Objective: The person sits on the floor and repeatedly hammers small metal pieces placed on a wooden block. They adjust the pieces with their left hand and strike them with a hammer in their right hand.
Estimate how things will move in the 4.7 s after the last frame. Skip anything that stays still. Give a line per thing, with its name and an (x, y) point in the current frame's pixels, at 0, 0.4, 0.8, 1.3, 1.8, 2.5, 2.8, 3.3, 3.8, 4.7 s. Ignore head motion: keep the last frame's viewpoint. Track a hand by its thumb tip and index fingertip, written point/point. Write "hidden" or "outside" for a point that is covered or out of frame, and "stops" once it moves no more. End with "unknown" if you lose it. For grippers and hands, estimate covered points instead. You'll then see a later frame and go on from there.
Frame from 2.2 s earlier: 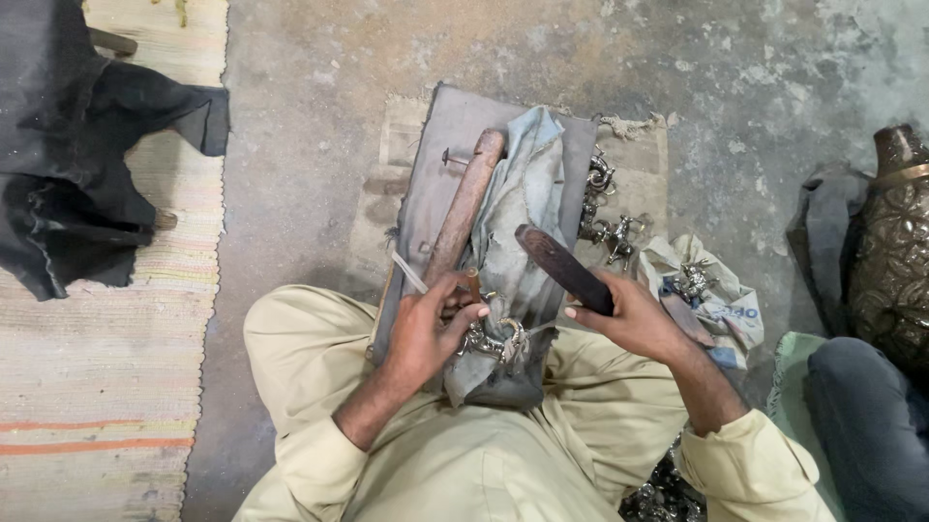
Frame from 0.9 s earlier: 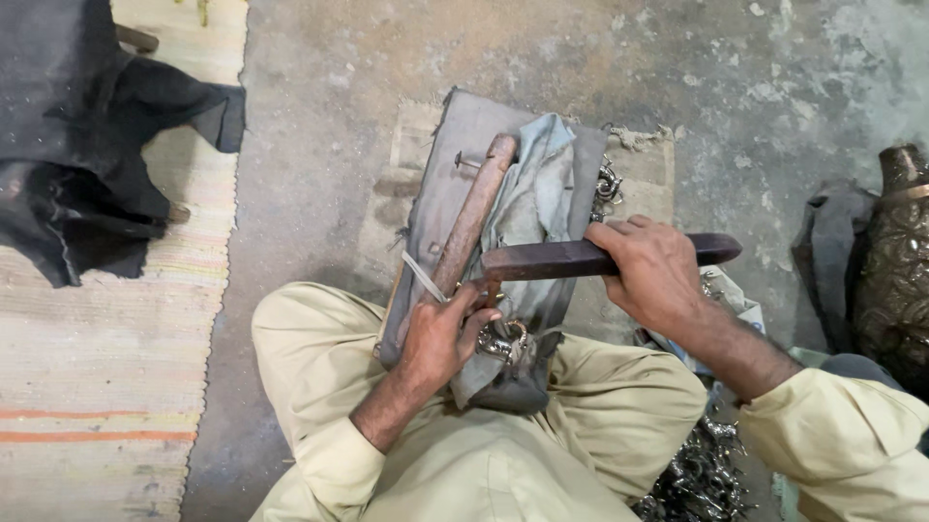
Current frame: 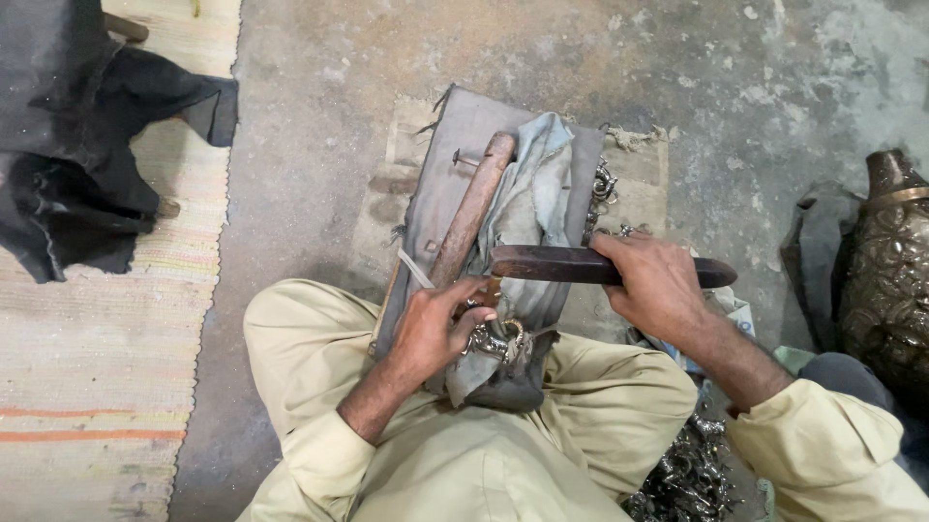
dark wooden mallet stick: (613, 267) (609, 245) (609, 255) (611, 258) (614, 258) (613, 266) (611, 257) (600, 247) (610, 281) (581, 385)
small rust-colored chisel: (491, 294) (487, 282) (487, 284) (491, 283) (493, 283) (494, 287) (496, 288) (496, 288) (497, 295) (517, 324)
left hand: (493, 312)/(489, 280) (489, 309)/(483, 270) (487, 310)/(480, 271) (490, 311)/(485, 271) (492, 309)/(487, 271) (492, 313)/(490, 276) (494, 313)/(495, 271) (492, 314)/(494, 271) (492, 314)/(495, 277) (504, 348)/(525, 311)
right hand: (613, 280)/(603, 258) (608, 263)/(592, 235) (608, 267)/(584, 243) (613, 272)/(589, 244) (618, 270)/(594, 240) (613, 279)/(597, 250) (602, 269)/(606, 250) (595, 273)/(610, 255) (607, 296)/(598, 262) (558, 403)/(561, 375)

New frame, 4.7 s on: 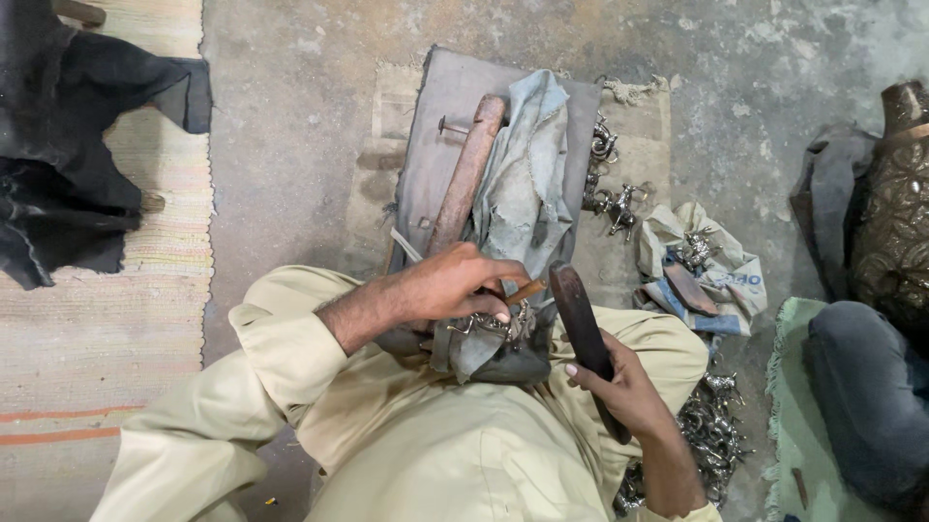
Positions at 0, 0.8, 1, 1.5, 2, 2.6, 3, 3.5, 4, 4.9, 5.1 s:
dark wooden mallet stick: (589, 349) (615, 303) (623, 297) (630, 302) (634, 297) (626, 316) (621, 323) (618, 325) (642, 318) (609, 318) (623, 321)
left hand: (510, 320)/(528, 281) (505, 311)/(510, 280) (505, 311)/(508, 279) (509, 310)/(516, 277) (510, 311)/(521, 277) (509, 315)/(522, 284) (507, 319)/(525, 290) (505, 322)/(528, 293) (511, 312)/(526, 278) (506, 316)/(527, 286) (510, 316)/(529, 286)
right hand: (567, 369)/(569, 341) (614, 319)/(620, 281) (616, 311)/(624, 276) (629, 319)/(628, 282) (636, 316)/(639, 281) (625, 330)/(631, 292) (614, 333)/(625, 301) (609, 338)/(624, 312) (605, 328)/(624, 308) (608, 341)/(616, 305) (611, 336)/(626, 298)

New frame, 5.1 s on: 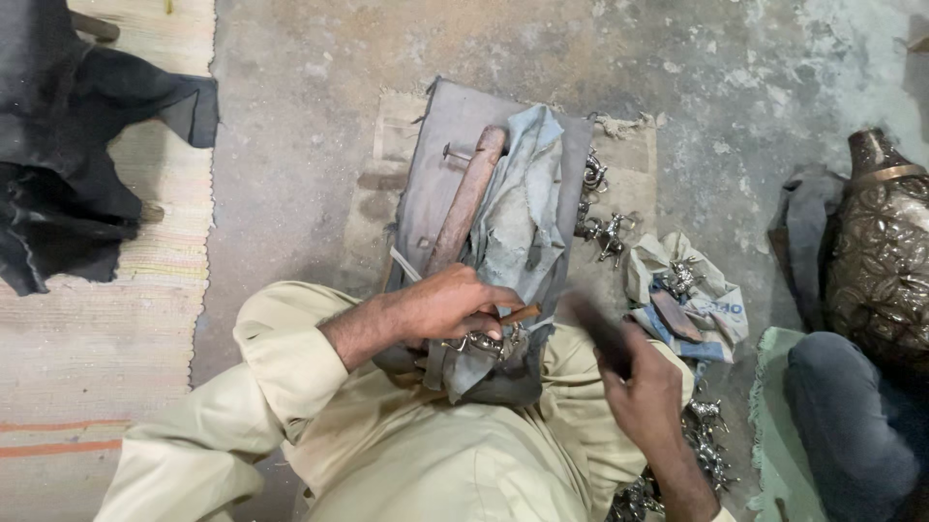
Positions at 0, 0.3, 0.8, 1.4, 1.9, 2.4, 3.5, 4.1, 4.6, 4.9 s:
dark wooden mallet stick: (611, 345) (613, 345) (635, 348) (645, 362) (653, 380) (608, 392) (594, 397) (607, 386) (594, 377) (573, 386)
small rust-colored chisel: (515, 316) (514, 318) (516, 323) (519, 330) (525, 335) (525, 341) (530, 337) (527, 338) (492, 271) (502, 306)
left hand: (501, 337)/(521, 308) (496, 337)/(522, 308) (498, 339)/(523, 311) (499, 346)/(526, 318) (501, 348)/(534, 325) (501, 354)/(535, 333) (511, 352)/(537, 327) (509, 354)/(537, 329) (484, 295)/(490, 262) (493, 330)/(504, 298)
right hand: (599, 360)/(614, 322) (595, 356)/(618, 335) (601, 361)/(621, 345) (610, 370)/(630, 358) (612, 380)/(633, 370) (609, 413)/(621, 380) (569, 411)/(589, 389) (605, 421)/(622, 381) (566, 406)/(581, 395) (548, 397)/(554, 380)

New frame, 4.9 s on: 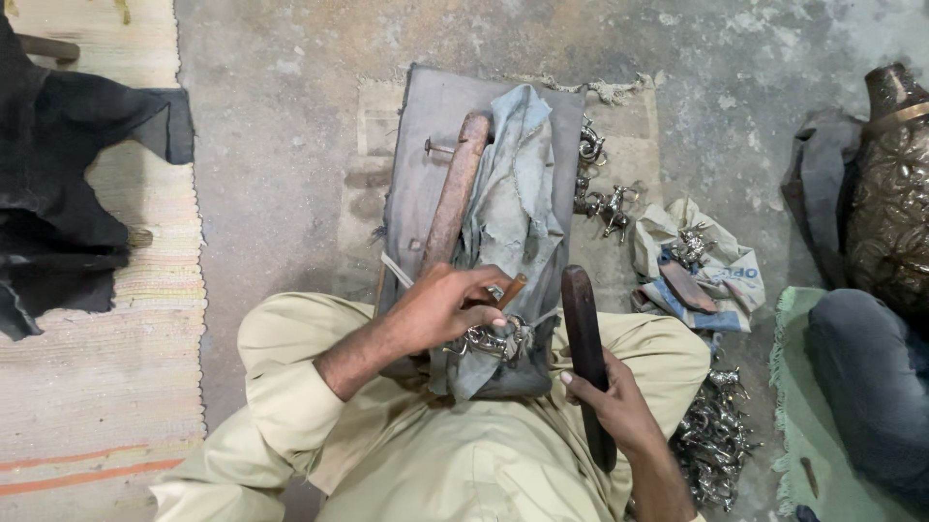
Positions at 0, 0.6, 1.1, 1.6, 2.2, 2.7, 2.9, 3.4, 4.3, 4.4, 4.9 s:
dark wooden mallet stick: (588, 364) (606, 261) (602, 269) (615, 262) (618, 281) (620, 275) (614, 276) (610, 286) (611, 343) (626, 345) (609, 348)
small rust-colored chisel: (508, 294) (493, 280) (492, 283) (502, 286) (507, 288) (509, 288) (512, 283) (494, 263) (528, 310) stops
left hand: (501, 320)/(509, 286) (488, 302)/(492, 269) (490, 305)/(496, 271) (494, 306)/(505, 271) (496, 307)/(510, 274) (499, 310)/(506, 280) (506, 306)/(512, 272) (498, 290)/(501, 254) (512, 329)/(532, 297) (512, 329)/(532, 299) (511, 333)/(531, 305)
right hand: (563, 378)/(569, 359) (597, 273)/(602, 245) (600, 284)/(599, 257) (597, 275)/(616, 258) (620, 291)/(619, 269) (616, 287)/(616, 257) (621, 288)/(618, 257) (595, 325)/(600, 302) (597, 362)/(618, 331) (601, 357)/(621, 339) (608, 373)/(623, 337)

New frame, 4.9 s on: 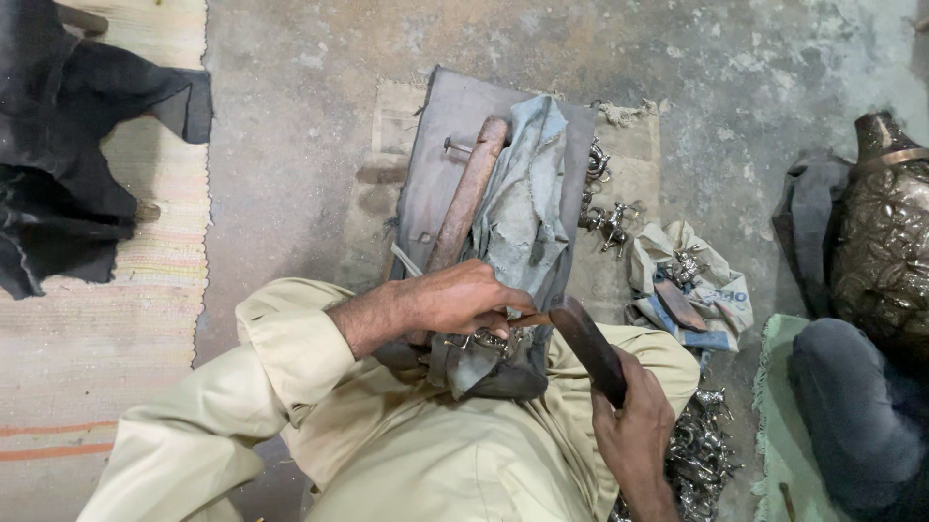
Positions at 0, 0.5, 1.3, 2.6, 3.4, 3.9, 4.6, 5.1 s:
dark wooden mallet stick: (599, 361) (635, 364) (619, 364) (595, 279) (611, 263) (610, 293) (598, 278) (568, 302)
small rust-colored chisel: (527, 320) (529, 326) (530, 323) (491, 289) (502, 293) (500, 291) (494, 285) (482, 287)
left hand: (506, 339)/(527, 312) (510, 341)/(535, 317) (512, 341)/(536, 312) (487, 308)/(487, 279) (495, 313)/(503, 280) (495, 312)/(506, 277) (495, 308)/(492, 270) (479, 309)/(480, 278)
right hand: (597, 386)/(613, 351) (609, 380)/(632, 361) (617, 388)/(633, 350) (594, 294)/(589, 263) (602, 288)/(619, 270) (610, 305)/(611, 278) (603, 295)/(597, 261) (558, 337)/(566, 306)

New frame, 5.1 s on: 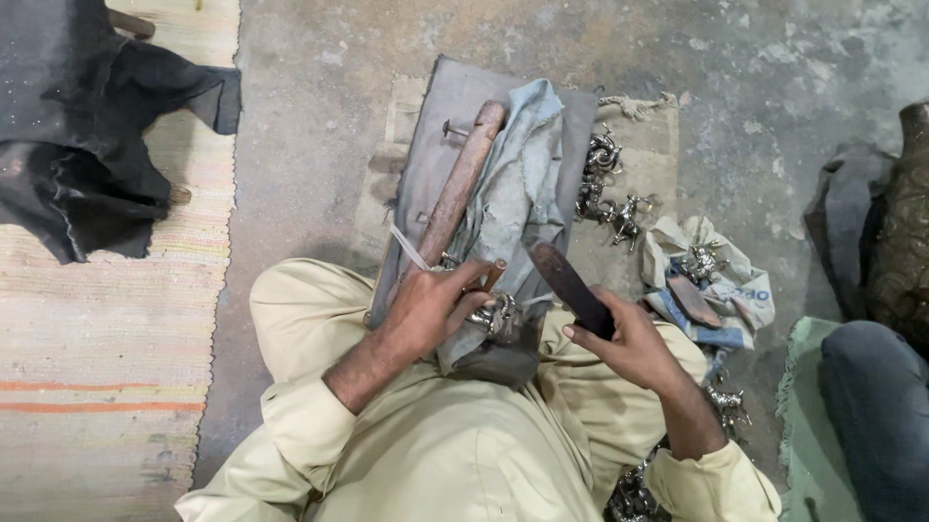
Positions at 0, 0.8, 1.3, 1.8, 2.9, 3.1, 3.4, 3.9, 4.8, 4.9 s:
dark wooden mallet stick: (581, 299) (626, 278) (634, 293) (593, 299) (628, 303) (632, 299) (619, 320) (597, 294) (604, 292) (594, 285)
small rust-colored chisel: (491, 278) (497, 272) (504, 284) (495, 272) (511, 289) (513, 295) (515, 296) (513, 285) (488, 281) (484, 278)
left hand: (487, 300)/(488, 269) (472, 294)/(504, 261) (476, 298)/(506, 270) (493, 293)/(497, 264) (480, 301)/(514, 279) (472, 307)/(515, 283) (480, 306)/(521, 285) (506, 305)/(514, 273) (500, 300)/(490, 276) (500, 302)/(486, 274)
right hand: (568, 334)/(579, 303) (612, 290)/(634, 270) (619, 303)/(640, 284) (576, 329)/(590, 307) (620, 311)/(635, 289) (619, 316)/(637, 293) (625, 336)/(626, 303) (588, 317)/(607, 296) (596, 320)/(609, 297) (590, 317)/(602, 287)

